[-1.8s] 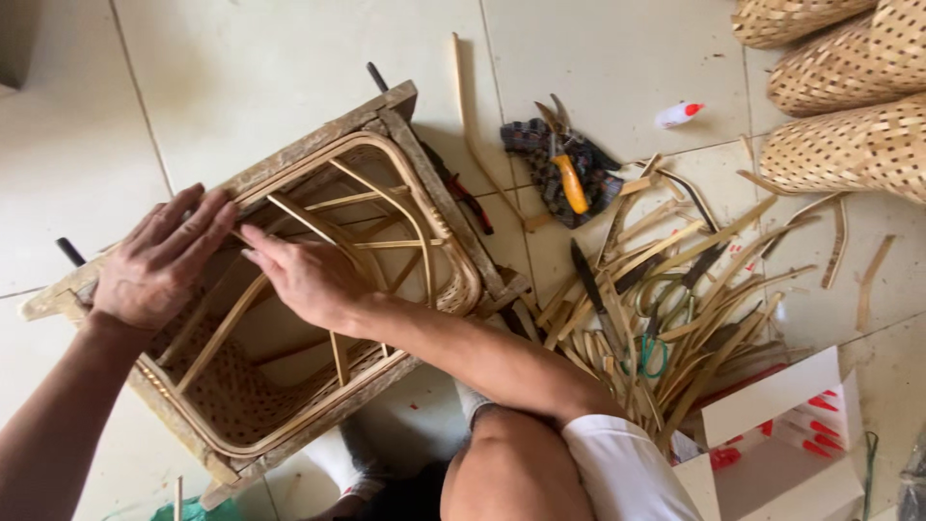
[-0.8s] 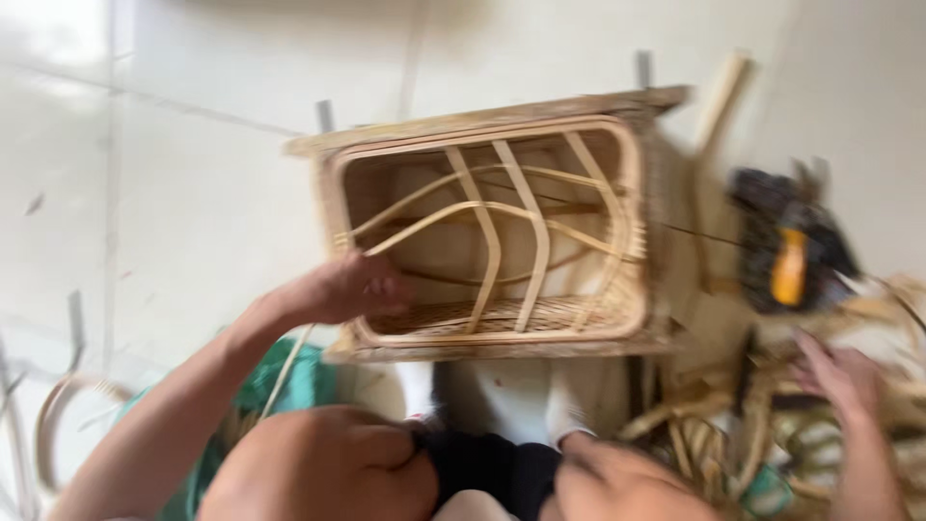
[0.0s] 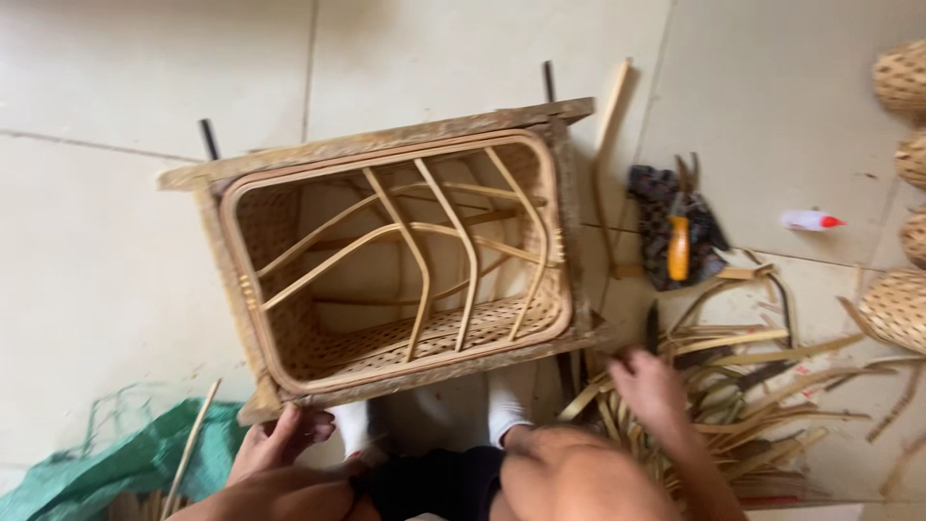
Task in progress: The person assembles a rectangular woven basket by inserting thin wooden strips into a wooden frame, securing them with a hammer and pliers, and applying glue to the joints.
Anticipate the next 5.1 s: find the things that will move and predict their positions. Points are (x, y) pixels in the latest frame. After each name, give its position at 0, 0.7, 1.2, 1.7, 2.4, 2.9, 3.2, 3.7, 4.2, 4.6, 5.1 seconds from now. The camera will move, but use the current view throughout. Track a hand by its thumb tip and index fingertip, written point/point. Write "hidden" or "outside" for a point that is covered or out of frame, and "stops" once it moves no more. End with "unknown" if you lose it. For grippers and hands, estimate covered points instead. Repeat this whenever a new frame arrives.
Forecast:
rectangular woven basket in wooden frame: (398, 263) (378, 244) (355, 246) (347, 238) (348, 227) (334, 218) (315, 212) (360, 236) (362, 238) (381, 261) (368, 253)
red-handled pliers: (578, 219) (578, 219) (615, 219) (284, 301) (273, 309) (273, 313) (433, 206) (644, 303) (620, 292) (623, 299) (623, 299)
left hand: (291, 408)/(314, 415) (261, 353)/(272, 369) (242, 354)/(241, 376) (247, 344)/(247, 373) (259, 340)/(257, 365) (257, 339)/(256, 366) (243, 382)/(208, 371) (277, 371)/(266, 337) (224, 233)/(174, 185) (332, 172)/(293, 155) (302, 180)/(266, 176)
right hand: (613, 361)/(628, 368) (577, 280)/(604, 249) (595, 245)/(597, 252) (322, 307)/(306, 288) (270, 318)/(266, 299) (266, 326)/(274, 304) (412, 277)/(410, 238) (625, 317)/(639, 339) (602, 325)/(624, 305) (675, 340)/(685, 323) (759, 313)/(751, 318)

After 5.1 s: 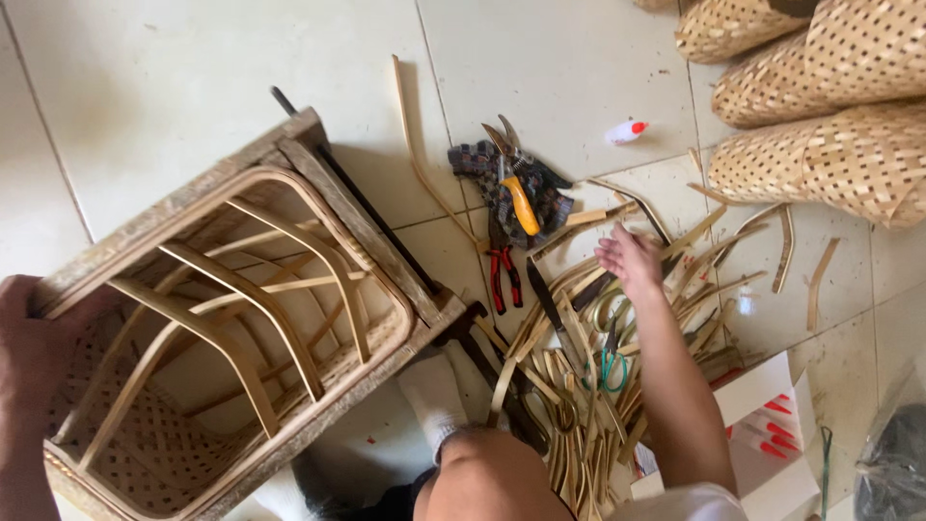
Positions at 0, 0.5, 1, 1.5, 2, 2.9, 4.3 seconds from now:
rectangular woven basket in wooden frame: (217, 340) (201, 328) (189, 319) (181, 332) (181, 328) (167, 332) (207, 322)
thin bamboo strip: hidden hidden hidden (579, 216) (406, 143) (84, 310) (157, 335)
left hand: (104, 302)/(59, 315) (128, 413)/(99, 392) (231, 491)/(205, 460) (236, 494)/(201, 466) (213, 498)/(175, 468) (149, 473)/(113, 438) (242, 506)/(215, 465)
right hand: (617, 228)/(616, 234) (619, 240)/(622, 254) (640, 222)/(671, 210) (574, 234)/(577, 221) (400, 231)/(382, 230) (89, 335)/(63, 303) (511, 342)/(516, 320)

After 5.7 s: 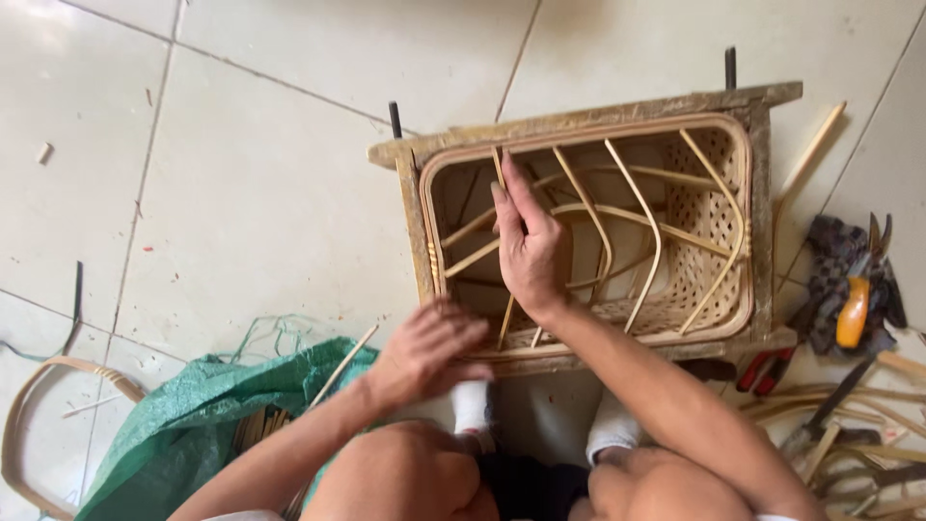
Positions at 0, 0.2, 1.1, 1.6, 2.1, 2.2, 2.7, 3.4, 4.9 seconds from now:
rectangular woven basket in wooden frame: (586, 234) (595, 238) (597, 221) (572, 235) (548, 166) (535, 164) (507, 150) (493, 149) (591, 148)
dark hammer: (709, 370) (709, 370) (709, 370) (709, 370) (709, 370) (709, 370) (685, 384) (839, 212) (651, 365)
wider brownish bamboo strip: (506, 301) (513, 300) (522, 294) (581, 76) stops
left hand: (484, 342)/(483, 302) (472, 183)/(478, 138) (477, 158)/(503, 142) (489, 327)/(503, 285) (399, 267)/(385, 225) (393, 250)/(350, 215) (483, 281)/(443, 238) (491, 281)/(449, 237) (513, 253)/(481, 180)
right hand: (498, 187)/(506, 148) (500, 195)/(506, 159) (499, 195)/(497, 165) (739, 236)/(750, 197) (706, 354)/(690, 326) (726, 340)/(714, 315) (667, 388)/(688, 378) (793, 213)/(781, 191) (659, 386)/(650, 348)

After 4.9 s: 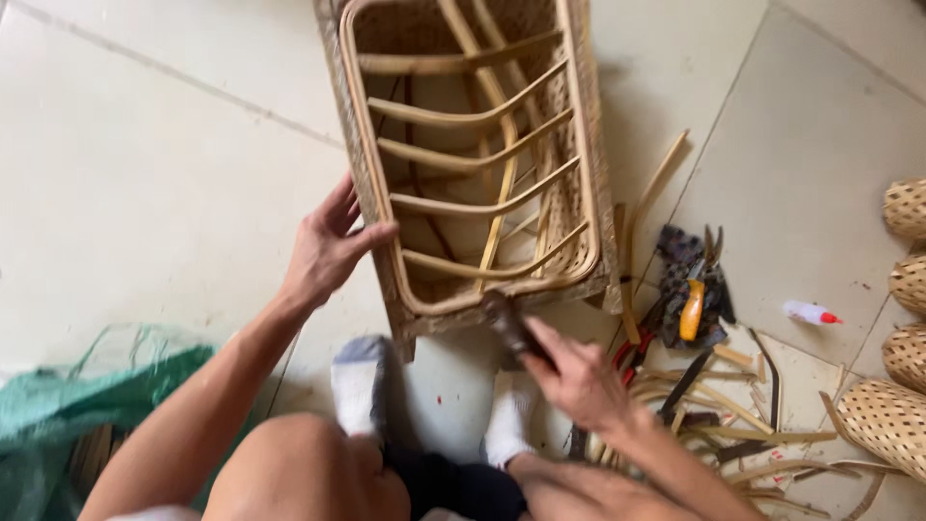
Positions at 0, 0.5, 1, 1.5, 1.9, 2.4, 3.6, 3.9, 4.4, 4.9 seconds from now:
rectangular woven basket in wooden frame: (470, 145) (459, 148) (491, 145) (487, 139) (487, 134) (440, 168) (441, 109) (442, 137) (436, 158) (439, 178)
dark hammer: (518, 333) (580, 326) (496, 285) (344, 213) (326, 104) (397, 1) (595, 245) (607, 141) outside outside
left hand: (391, 228)/(362, 159) (385, 237)/(358, 174) (420, 305)/(374, 240) (420, 297)/(374, 234) (425, 290)/(367, 228) (346, 295)/(324, 231) (394, 304)/(387, 266) (388, 319)/(381, 281) (330, 277)/(308, 234) (322, 268)/(324, 239)
right hand: (529, 359)/(521, 323) (575, 351)/(576, 316) (533, 310)/(525, 283) (404, 221)/(394, 188) (383, 125)/(378, 114) (439, 33)/(438, 18) (601, 281)/(592, 262) (610, 168)/(594, 160) outside outside

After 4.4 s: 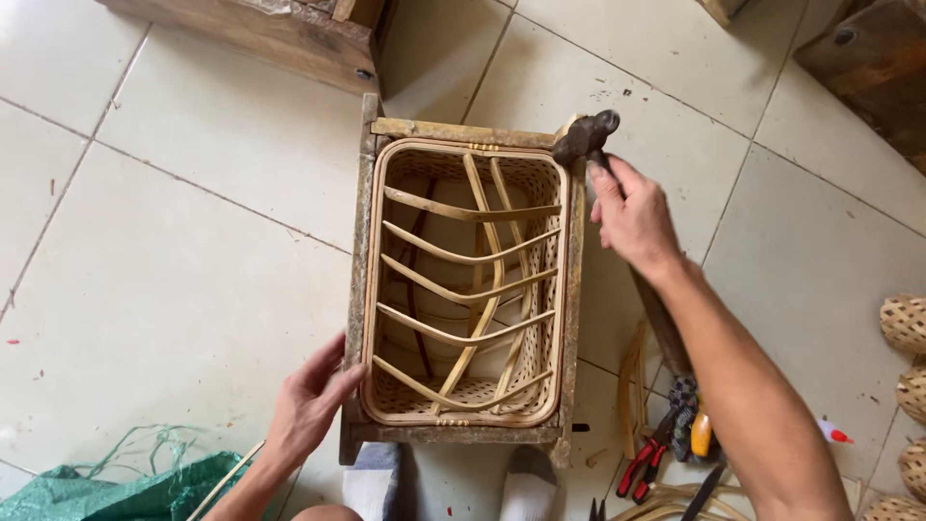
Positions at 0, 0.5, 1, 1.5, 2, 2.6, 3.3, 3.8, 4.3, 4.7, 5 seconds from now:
rectangular woven basket in wooden frame: (466, 282) (466, 299) (469, 270) (467, 277) (476, 257) (468, 255) (416, 254) (454, 255) (453, 254) (461, 252) (463, 249)
red-handled pliers: (648, 459) (648, 459) (648, 459) (648, 459) (648, 459) (648, 459) (648, 447) (652, 470) (500, 399) (495, 405) (518, 403)
dark hammer: (596, 156) (438, 145) (359, 405) (382, 433) (555, 448) (629, 437) (566, 462) stops
left hand: (363, 377)/(346, 335) (356, 368)/(358, 340) (298, 385)/(328, 374) (315, 397)/(331, 379) (405, 425)/(412, 390) (403, 421)/(448, 399) (378, 428)/(374, 455) (384, 393)/(382, 416) (409, 399)/(412, 421) (415, 400)/(413, 424) (393, 401)/(388, 429)
right hand: (597, 171)/(587, 167) (445, 157)/(440, 160) (391, 423)/(375, 371) (403, 464)/(395, 410) (559, 475)/(563, 429) (618, 470)/(628, 449) (620, 467)/(660, 455) (643, 495)/(641, 485) (545, 430)/(504, 386) (544, 421)/(522, 403) (558, 433)/(521, 387)

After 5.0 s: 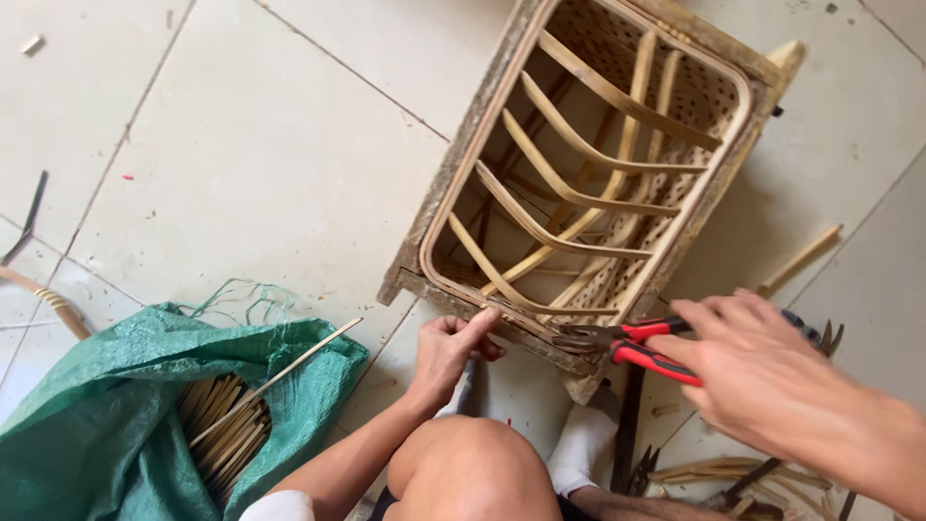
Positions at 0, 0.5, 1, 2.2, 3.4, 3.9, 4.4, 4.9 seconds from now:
rectangular woven basket in wooden frame: (586, 166) (598, 177) (591, 167) (493, 169) (550, 211) (562, 204) stops
red-handled pliers: (629, 343) (491, 275) (509, 274) (686, 345) stops
glue bottle with red cap: (904, 428) (904, 428) (904, 428) (904, 428) (632, 31) (623, 16) (647, 28) (672, 42)
left hand: (491, 313)/(478, 339) (470, 298)/(462, 326) (471, 294)/(465, 320) unknown
right hand: (679, 382)/(643, 327) (544, 281)/(535, 268) (561, 310)/(539, 276) (917, 424)/outside (628, 62)/(648, 8) (620, 43)/outside (644, 51)/(662, 1) (672, 64)/(691, 23)

